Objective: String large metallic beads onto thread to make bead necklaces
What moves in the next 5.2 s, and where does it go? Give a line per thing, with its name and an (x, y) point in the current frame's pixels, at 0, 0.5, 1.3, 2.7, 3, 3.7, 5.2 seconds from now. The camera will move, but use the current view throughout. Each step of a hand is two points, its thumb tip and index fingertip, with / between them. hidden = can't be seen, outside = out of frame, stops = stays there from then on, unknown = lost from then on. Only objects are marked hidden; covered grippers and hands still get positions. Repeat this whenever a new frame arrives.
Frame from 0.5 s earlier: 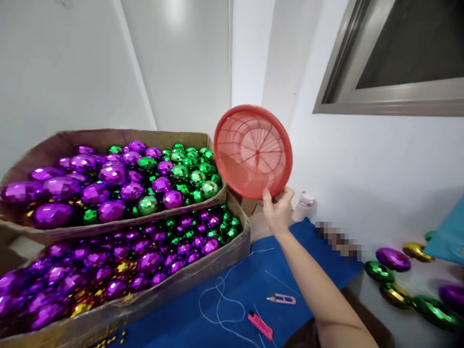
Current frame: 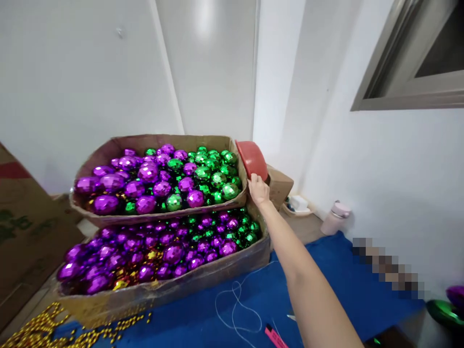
red plastic basket: (252, 160) (256, 185) (256, 185) (256, 185) (256, 185) hidden hidden
pink lighter: (276, 337) (276, 337) (265, 334) (277, 346) stops
long white thread: (238, 307) (238, 307) (238, 307) (227, 334) (219, 318) outside outside
right hand: (249, 180)/(252, 178) (258, 204)/(258, 195) outside outside (216, 347)/(216, 341) outside outside

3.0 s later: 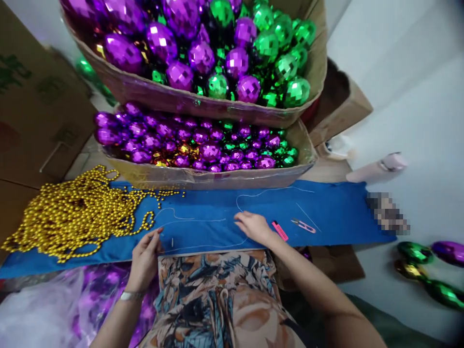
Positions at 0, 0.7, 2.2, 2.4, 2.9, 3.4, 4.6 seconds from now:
strand of small gold beads: (146, 221) (146, 221) (153, 236) (154, 231) (154, 240) (154, 236) (172, 220)
long white thread: (239, 208) (196, 225) (206, 221) (206, 222) (207, 225) (202, 216) (205, 236)
right hand: (239, 222)/(238, 219) (185, 218)/(186, 215) (208, 226)/(197, 215) (208, 229)/(197, 220) (207, 221)/(201, 220) (204, 223)/(200, 222) (188, 214)/(181, 210)

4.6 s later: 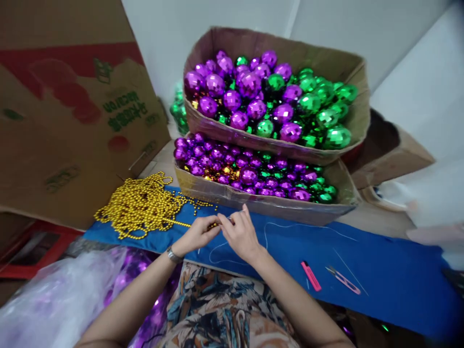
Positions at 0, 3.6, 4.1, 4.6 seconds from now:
strand of small gold beads: (207, 226) (279, 225) (274, 223) (259, 227)
long white thread: (232, 249) hidden hidden (257, 239)
left hand: (221, 228)/(224, 228) (189, 252)/(193, 249) (196, 242)/(196, 248) (202, 234)/(200, 243)

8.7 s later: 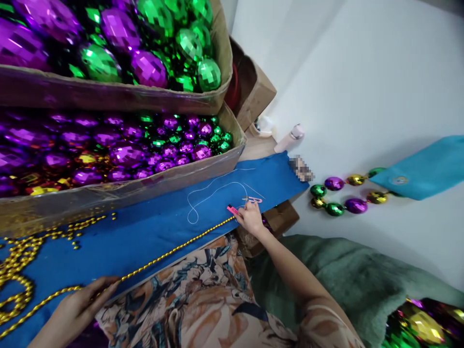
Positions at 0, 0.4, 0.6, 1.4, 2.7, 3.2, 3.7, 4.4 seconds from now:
pink thread snips: (253, 200) (253, 200) (253, 200) (253, 200) (253, 200) (253, 200) (249, 199) (158, 222)
strand of small gold beads: (178, 248) (179, 249) (181, 249) (187, 246) (203, 208) (231, 185) stops
long white thread: (203, 198) (203, 199) (205, 198) (206, 201) (152, 219) (178, 203) (175, 206) (168, 211)
left hand: (119, 289)/(127, 286) (119, 291)/(127, 284) (119, 293)/(126, 285) (110, 285)/(112, 286) unknown
right hand: (235, 214)/(240, 214) (236, 218)/(239, 216) (236, 217)/(239, 215) (237, 218)/(242, 217) (210, 195)/(208, 197) (233, 204)/(236, 198) (250, 200)/(251, 198) (154, 224)/(156, 220)

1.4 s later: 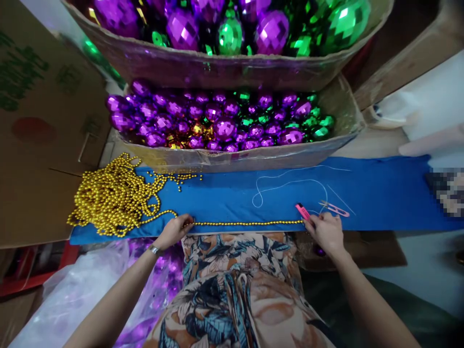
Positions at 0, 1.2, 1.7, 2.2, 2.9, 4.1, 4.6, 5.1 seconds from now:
pink thread snips: (335, 209) (335, 209) (335, 209) (328, 204) (227, 192) (266, 187) (273, 216) (308, 227)
strand of small gold beads: (248, 223) (273, 195) (314, 181) stops
long white thread: (272, 189) (226, 188) (248, 182) (246, 183) (242, 186) (232, 185) (286, 191) (359, 209)
right hand: (305, 220)/(310, 221) (282, 184)/(278, 186) (305, 203)/(311, 198) (331, 206)/(333, 204) (227, 193)/(228, 190) (270, 185)/(265, 182) (265, 218)/(265, 212) unknown

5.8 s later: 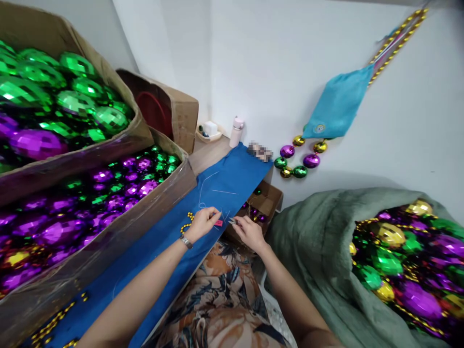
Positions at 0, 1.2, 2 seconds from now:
pink thread snips: (235, 221) (224, 207) (224, 207)
strand of small gold beads: (188, 224) (169, 221) (133, 249)
long white thread: (207, 198) (147, 226) (134, 271)
long thin needle: (225, 192) (223, 191) (179, 248)
left hand: (221, 214)/(219, 219) (87, 221)/(88, 223) (120, 284)/(133, 278)
right hand: (235, 226)/(233, 219) (225, 196)/(227, 193) (153, 264)/(155, 260)

